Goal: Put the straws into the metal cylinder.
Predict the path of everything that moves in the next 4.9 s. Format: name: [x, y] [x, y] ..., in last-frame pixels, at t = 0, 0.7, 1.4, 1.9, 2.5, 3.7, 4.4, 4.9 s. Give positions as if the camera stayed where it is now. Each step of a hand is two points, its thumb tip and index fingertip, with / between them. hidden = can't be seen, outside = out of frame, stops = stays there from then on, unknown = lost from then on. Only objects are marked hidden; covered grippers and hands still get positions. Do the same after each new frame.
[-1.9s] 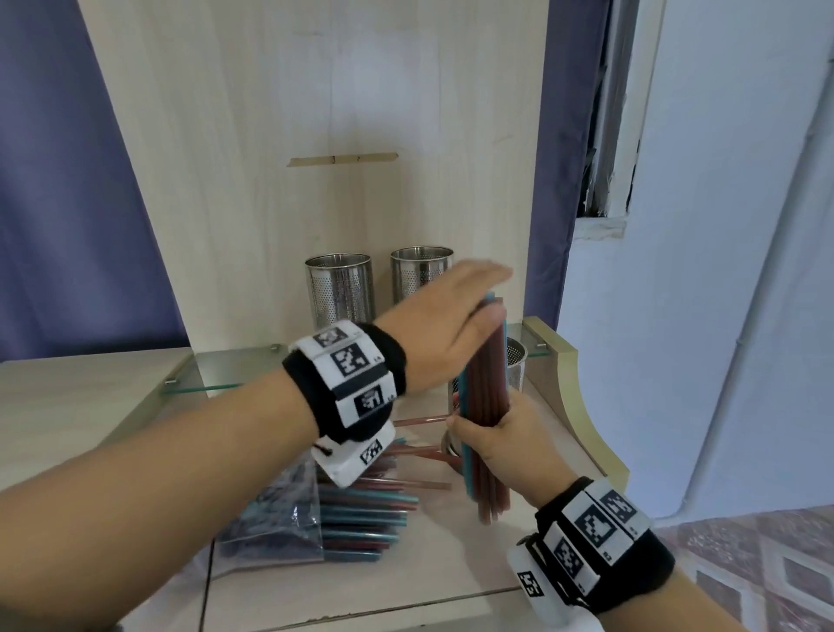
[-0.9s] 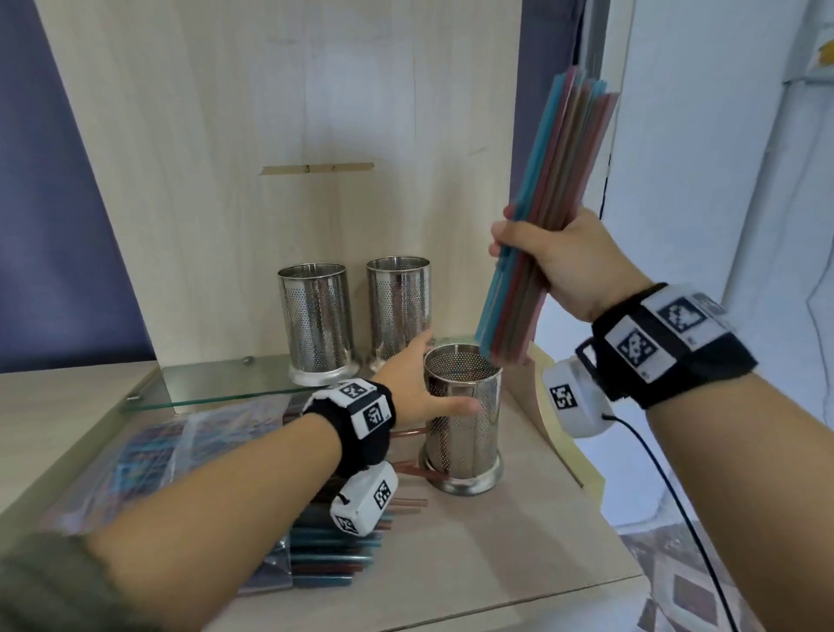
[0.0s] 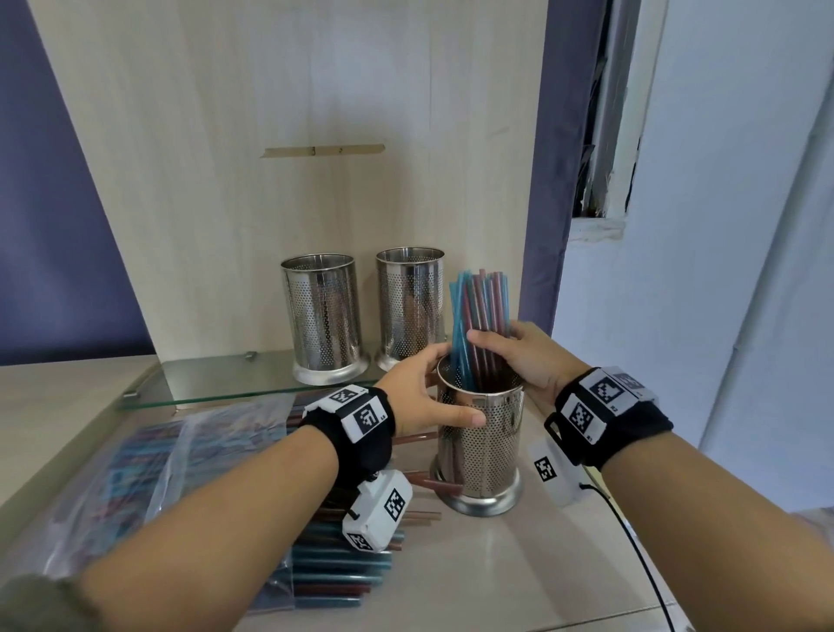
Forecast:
bunch of red and blue straws: [481, 345] [466, 355] stops
bunch of red and blue straws: hidden hidden hidden [356, 459] [348, 430] [348, 273] [275, 250] [122, 174]
perforated metal cylinder: [478, 440] [476, 445] [475, 446] [475, 448] [470, 444] [448, 453] stops
left hand: [489, 420]/[463, 349] [442, 389]/[427, 325] [364, 504]/[351, 402] [351, 484]/[345, 430] [347, 441]/[335, 423] [361, 297]/[351, 274] [304, 260]/[294, 240] [167, 163]/[153, 153]
right hand: [458, 331]/[461, 331] [461, 410]/[487, 347] [464, 407]/[495, 354] [471, 401]/[498, 348] [475, 399]/[504, 345] [471, 379]/[558, 324] [391, 467]/[376, 430] [367, 455]/[337, 430]

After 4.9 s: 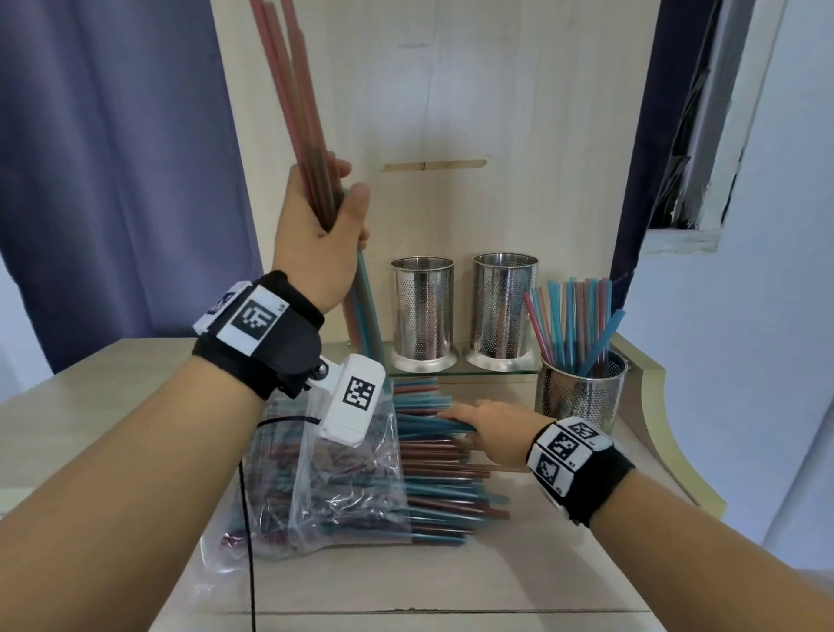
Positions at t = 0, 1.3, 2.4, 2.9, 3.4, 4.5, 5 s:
bunch of red and blue straws: [325, 189] [401, 248] [571, 391] [591, 402] [582, 407] [586, 414] [597, 388]
small bunch of red and blue straws: hidden hidden hidden hidden [443, 432] [483, 270] [530, 339]
left hand: [356, 181]/[346, 174] [434, 232]/[429, 232] [615, 239]/[611, 200] [485, 383]/[478, 367] [448, 453]/[433, 418] [510, 268]/[501, 208] [549, 259]/[554, 253]
right hand: [464, 435]/[436, 411] [479, 398]/[478, 327] [535, 397]/[535, 392] [555, 387]/[553, 396] [545, 394]/[550, 418] [551, 391]/[554, 418] [560, 373]/[548, 365]

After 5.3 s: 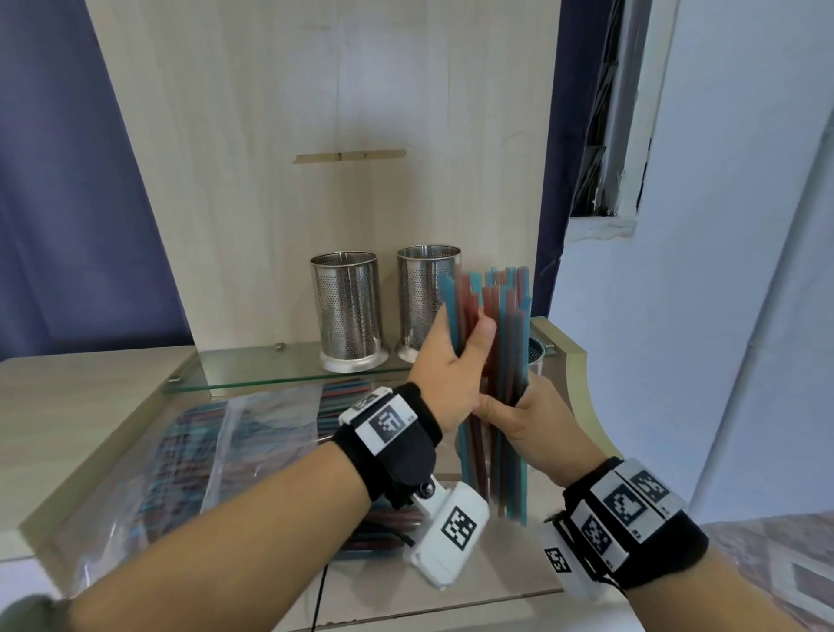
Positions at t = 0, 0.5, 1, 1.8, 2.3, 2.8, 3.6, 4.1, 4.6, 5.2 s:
bunch of red and blue straws: [502, 397] [501, 405] [499, 401] [602, 343] [619, 218] [534, 276] [498, 321] [488, 315] [507, 328] [505, 328]
left hand: [493, 314]/[493, 299] [512, 344]/[490, 310] [539, 334]/[518, 306] [520, 334]/[480, 289] [500, 316]/[481, 300] [528, 387]/[492, 335] [519, 387]/[483, 332] [517, 386]/[482, 332] [517, 388]/[479, 336] [451, 392]/[418, 318]
right hand: [468, 394]/[464, 369] [462, 412]/[461, 386] [462, 413]/[464, 401] [550, 336]/[556, 326] [568, 212]/[579, 199] [502, 273]/[505, 276] [483, 284]/[540, 244] [464, 342]/[510, 250] [494, 307]/[497, 298] [502, 385]/[514, 334]

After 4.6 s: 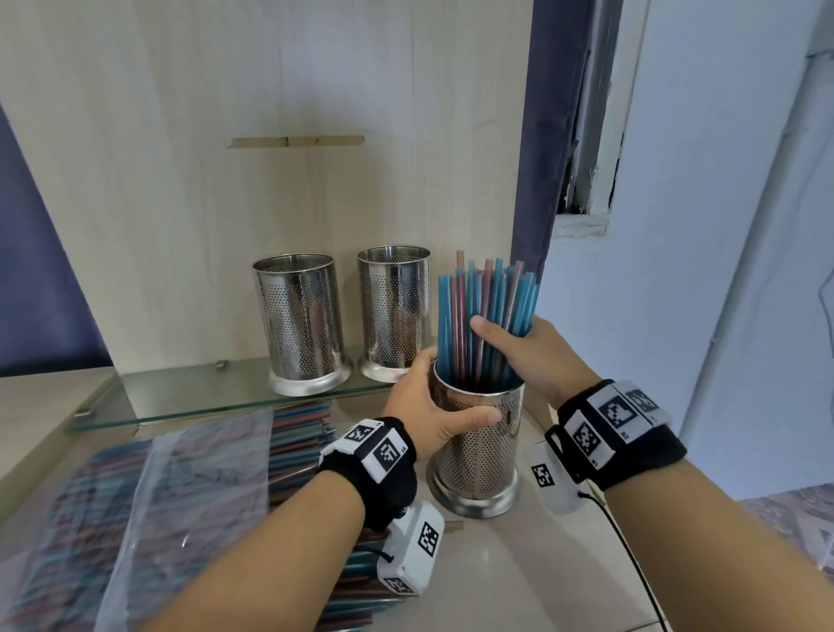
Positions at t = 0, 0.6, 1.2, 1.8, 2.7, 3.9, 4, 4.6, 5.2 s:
bunch of red and blue straws: [485, 341] [467, 389] stops
bunch of red and blue straws: hidden hidden hidden [325, 484] [320, 360] [404, 390] [411, 394] [434, 433] [445, 433]
perforated metal cylinder: [474, 446] [477, 446] [473, 441] [473, 440] [473, 437] [494, 427] stops
left hand: [500, 414]/[454, 350] [424, 424]/[384, 333] [352, 551]/[322, 433] [332, 519]/[326, 464] [336, 384]/[326, 375] [426, 332]/[439, 334] [434, 337]/[442, 332] [413, 185]/[438, 185] [445, 295]/[472, 244]
right hand: [471, 319]/[473, 307] [483, 412]/[493, 349] [461, 421]/[496, 345] [456, 422]/[494, 347] [464, 415]/[495, 350] [370, 417]/[375, 403] [382, 419]/[388, 410] [395, 454]/[401, 454] [404, 451]/[413, 454]

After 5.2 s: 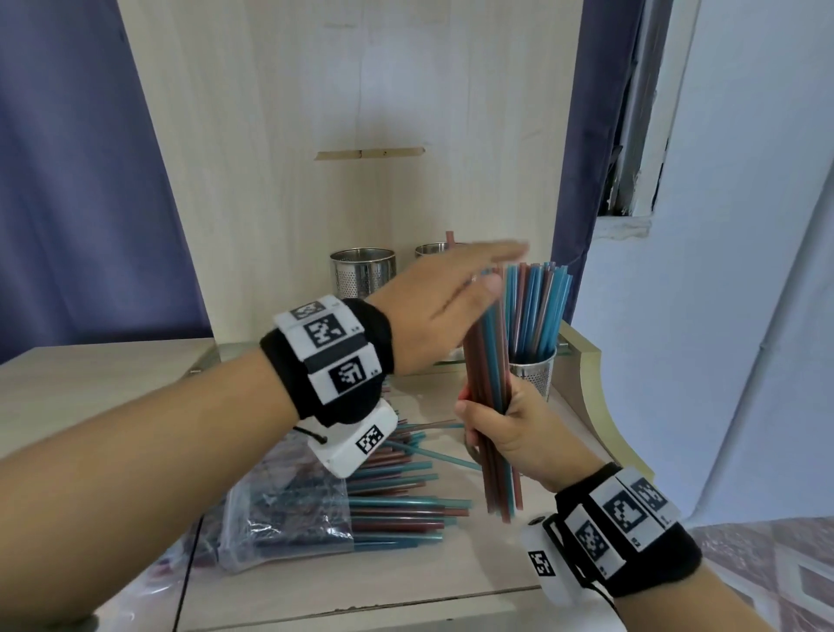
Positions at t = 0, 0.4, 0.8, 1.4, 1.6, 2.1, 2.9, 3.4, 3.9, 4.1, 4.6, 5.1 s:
bunch of red and blue straws: [489, 391] [487, 391] [504, 402] [544, 389] [548, 389] [541, 380] [484, 333] [492, 350] [491, 367] [490, 377] [487, 393] [495, 380]
small bunch of blue and red straws: hidden hidden hidden [397, 430] [397, 428] [377, 360] [380, 231] [451, 267] [456, 280] [456, 298] hidden hidden
left hand: [496, 274]/[517, 238] [444, 285]/[463, 237] [380, 441]/[380, 401] [390, 445]/[380, 415] [383, 440]/[375, 420] [378, 370]/[365, 369] [400, 203]/[403, 229] [473, 259]/[501, 272] [464, 252]/[484, 256] [431, 135]/[414, 124] [416, 114]/[442, 140] [407, 181]/[440, 196]
right hand: [455, 404]/[462, 405] [452, 404]/[459, 408] [470, 412]/[478, 416] [504, 401]/[509, 404] [507, 399]/[513, 402] [503, 386]/[509, 391] [437, 343]/[441, 327] [440, 360]/[465, 350] [454, 368]/[465, 374] [454, 381]/[460, 384] [448, 404]/[458, 395] [450, 395]/[465, 385]

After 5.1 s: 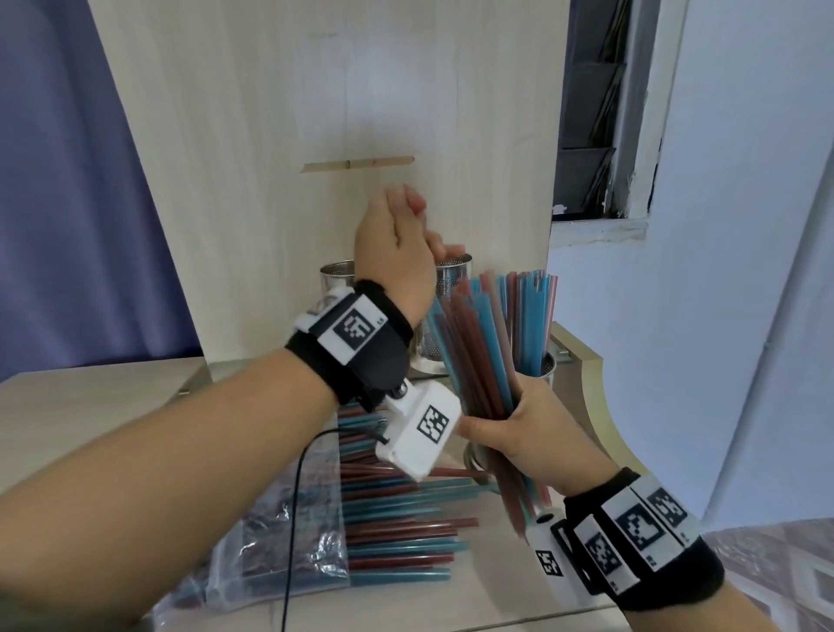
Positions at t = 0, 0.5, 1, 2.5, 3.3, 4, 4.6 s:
bunch of red and blue straws: [493, 397] [516, 390] [648, 281] [531, 293] [515, 316] [518, 334] [521, 333]
perforated metal cylinder: [541, 378] [541, 378] [541, 378] [514, 427] stops
left hand: [393, 192]/[428, 207] [488, 316]/[510, 257] [491, 348]/[456, 285] [544, 399]/[473, 314] [537, 401]/[474, 316] [539, 401]/[477, 321] [538, 399]/[470, 312]
right hand: [446, 415]/[461, 403] [474, 398]/[486, 391] [575, 287]/[586, 283] [500, 310]/[511, 289] [498, 304]/[562, 251] [506, 317]/[552, 267] [503, 329]/[506, 317]

